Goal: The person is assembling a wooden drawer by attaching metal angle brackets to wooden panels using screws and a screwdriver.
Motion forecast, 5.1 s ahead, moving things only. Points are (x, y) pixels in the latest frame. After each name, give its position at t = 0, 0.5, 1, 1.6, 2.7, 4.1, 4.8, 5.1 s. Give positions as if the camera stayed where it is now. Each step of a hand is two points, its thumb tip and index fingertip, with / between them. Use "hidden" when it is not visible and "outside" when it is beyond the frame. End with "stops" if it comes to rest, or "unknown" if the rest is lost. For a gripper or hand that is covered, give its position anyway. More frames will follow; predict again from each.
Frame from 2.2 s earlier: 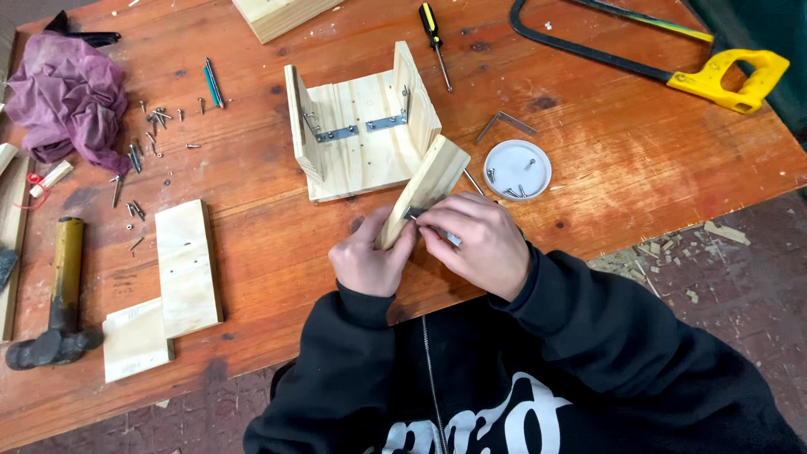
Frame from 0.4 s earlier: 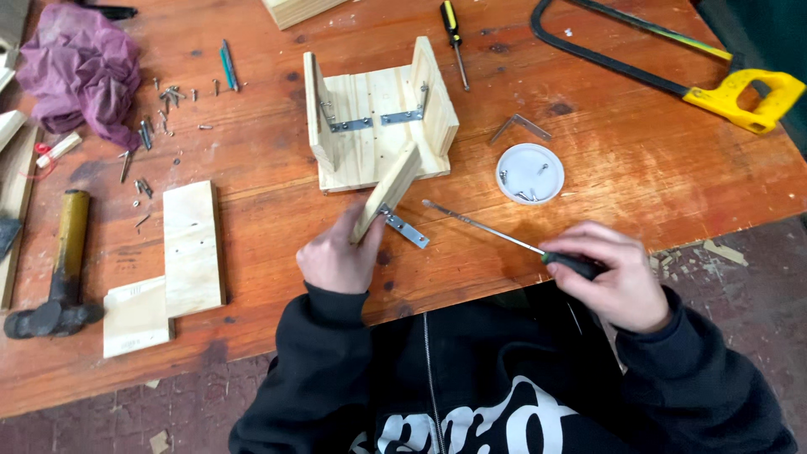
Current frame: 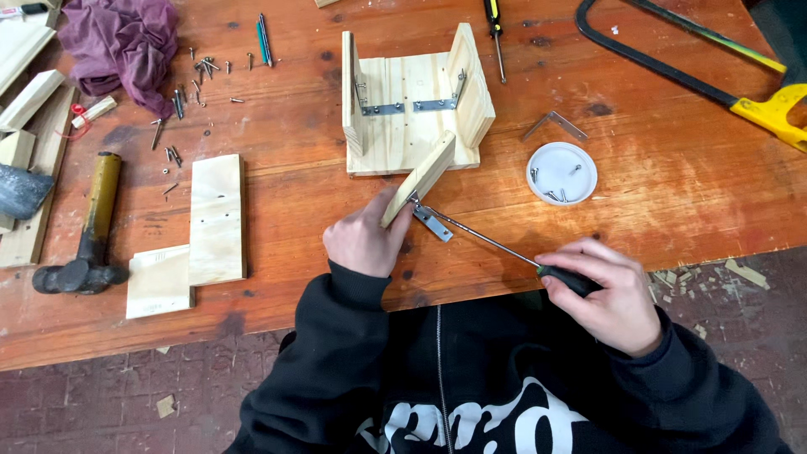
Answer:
right hand: (543, 277)/(539, 261) (538, 275)/(532, 259) (539, 268)/(532, 253) (544, 264)/(536, 253) (524, 278)/(533, 256) (526, 278)/(512, 263) (524, 271)/(518, 259) (520, 279)/(512, 260)

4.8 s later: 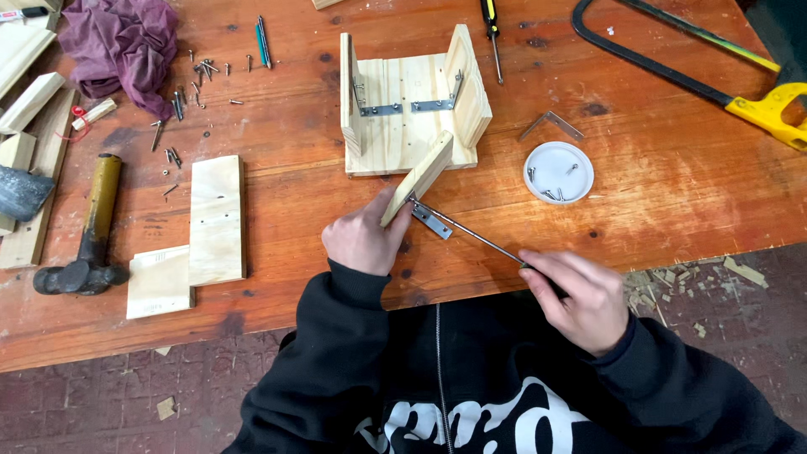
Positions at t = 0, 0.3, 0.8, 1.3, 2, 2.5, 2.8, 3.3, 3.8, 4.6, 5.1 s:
wooden panel with metal bracket: (417, 179) (418, 180) (419, 181) (418, 183) (417, 182) (416, 182) (412, 181) (414, 194) (426, 202) (437, 210) (428, 221)
green and black screwdriver: (507, 253) (499, 255) (498, 261) (495, 260) (494, 261) (494, 261) (524, 257) (538, 189) (534, 190) (538, 197) (538, 197)
small metal screw: (412, 199) (414, 200) (413, 200) (413, 200) (410, 201) (411, 202) (407, 199) (401, 200) (413, 208) (430, 221) hidden
left hand: (408, 206)/(393, 192) (408, 208)/(395, 192) (408, 207)/(394, 191) (407, 209)/(395, 194) (403, 209)/(393, 195) (403, 207)/(393, 193) (404, 206)/(391, 191) (402, 210)/(390, 195) (415, 219)/(404, 203) (424, 228)/(417, 208) (432, 229)/(426, 213)
right hand: (520, 269)/(514, 257) (516, 277)/(509, 259) (523, 278)/(499, 261) (506, 282)/(495, 261) (506, 277)/(489, 258) (500, 284)/(487, 250) (529, 284)/(516, 250) (543, 218)/(538, 197) (537, 215)/(528, 201) (493, 223)/(498, 203) (441, 228)/(432, 203)

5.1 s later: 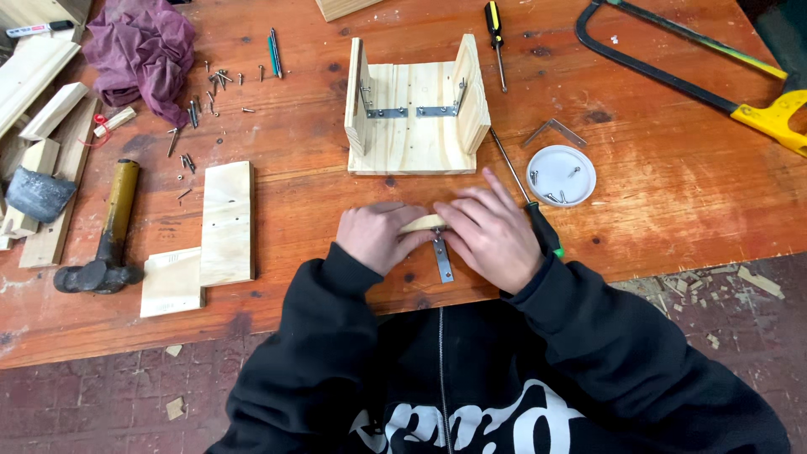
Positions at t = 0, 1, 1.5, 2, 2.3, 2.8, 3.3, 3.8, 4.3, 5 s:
wooden panel with metal bracket: (431, 223) (447, 219) (447, 219) (447, 219) (447, 219) (447, 219) (459, 227) (537, 134) (534, 108) (480, 97)
partly assembled wooden drawer: (414, 115) (414, 115) (416, 121) (414, 124) (408, 114) (405, 121) (403, 127) (420, 152) (422, 157) (401, 201)
left hand: (435, 232)/(429, 215) (325, 120)/(329, 117) (329, 130)/(336, 133) (325, 85)/(322, 85) (314, 87)/(308, 83) (302, 94)/(313, 92) (321, 109)/(320, 125) (363, 170)/(361, 169) (390, 208)/(400, 199) (418, 268)/(419, 258)
right hand: (443, 231)/(435, 206) (502, 113)/(513, 83) (524, 74)/(513, 88) (513, 102)/(511, 106) (505, 89)/(505, 87) (461, 242)/(456, 202) (464, 237)/(451, 218) (545, 163)/(559, 128) (550, 140)/(560, 102) (496, 118)/(505, 80)

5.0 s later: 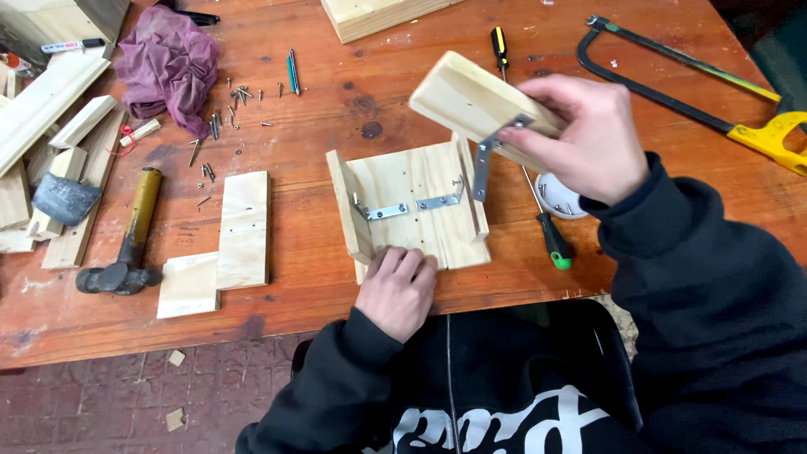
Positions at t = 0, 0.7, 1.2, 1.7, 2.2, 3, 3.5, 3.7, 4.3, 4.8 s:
wooden panel with metal bracket: (489, 111) (413, 136) (411, 153) stops
left hand: (428, 272)/(428, 263) (454, 303)/(437, 268) (454, 303)/(440, 265) (467, 303)/(431, 240) (464, 287)/(427, 229) stops
right hand: (504, 131)/(513, 96) (422, 141)/(415, 122) (414, 162)/(412, 145) (416, 164)/(415, 145) (410, 164)/(414, 145) stops

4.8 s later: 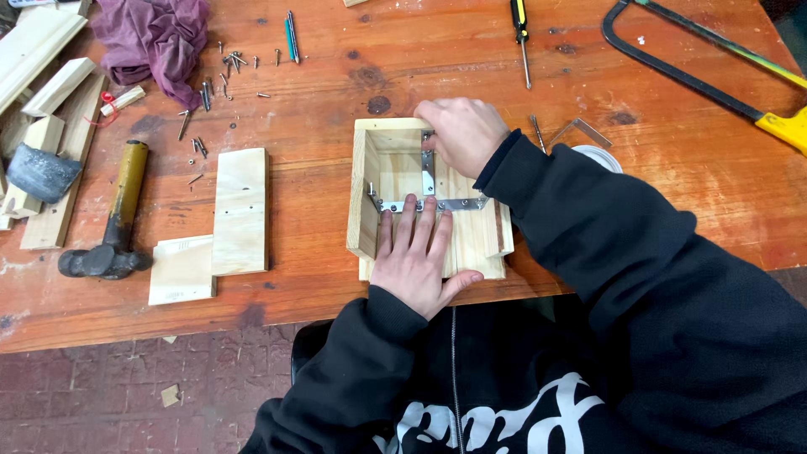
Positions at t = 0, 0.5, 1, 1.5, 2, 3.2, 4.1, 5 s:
wooden panel with metal bracket: (421, 134) (421, 134) (421, 134) (421, 135) (422, 134) (430, 119) stops
partly assembled wooden drawer: (431, 207) (431, 207) (431, 207) (430, 207) (430, 207) (442, 190) stops
small metal screw: hidden hidden hidden hidden hidden hidden (573, 164) (436, 173)
left hand: (483, 278)/(446, 214) (483, 277)/(445, 213) (482, 278)/(445, 213) (482, 278)/(445, 214) (482, 277)/(446, 213) (503, 282)/(464, 221) (512, 263)/(480, 213) (500, 255)/(464, 212)
right hand: (422, 145)/(427, 123) (422, 145)/(428, 123) (421, 145)/(426, 124) (424, 148)/(423, 123) (423, 148)/(422, 119) (590, 196)/(587, 182) (578, 170)/(577, 165) (446, 173)/(443, 169)

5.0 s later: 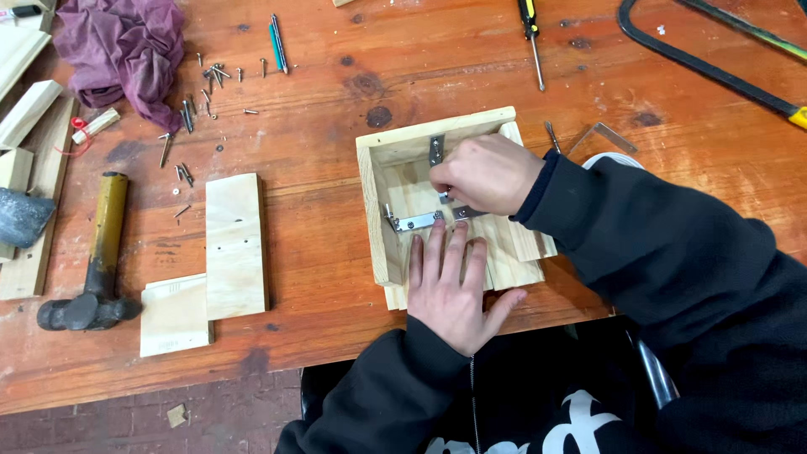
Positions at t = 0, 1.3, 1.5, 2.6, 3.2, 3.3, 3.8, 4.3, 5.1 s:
green and black screwdriver: (552, 136) (552, 136) (552, 136) (702, 178) (469, 92) (464, 99) (460, 97) (463, 109) (461, 95)
small metal screw: (444, 193) (444, 194) (444, 196) (458, 200) stops
left hand: (523, 289)/(480, 242) (525, 292)/(481, 244) (524, 291)/(480, 244) (532, 295)/(497, 252) (533, 298)/(497, 253) (532, 297)/(498, 253) (432, 149)/(420, 115) (473, 169)/(458, 150) (474, 173)/(461, 149)
right hand: (455, 192)/(451, 188) (455, 193)/(460, 193) (443, 194)/(459, 182) (750, 196)/outside (484, 75)/outside (473, 84)/outside (479, 88)/(474, 6) (448, 115)/(483, 41) (468, 89)/(495, 19)

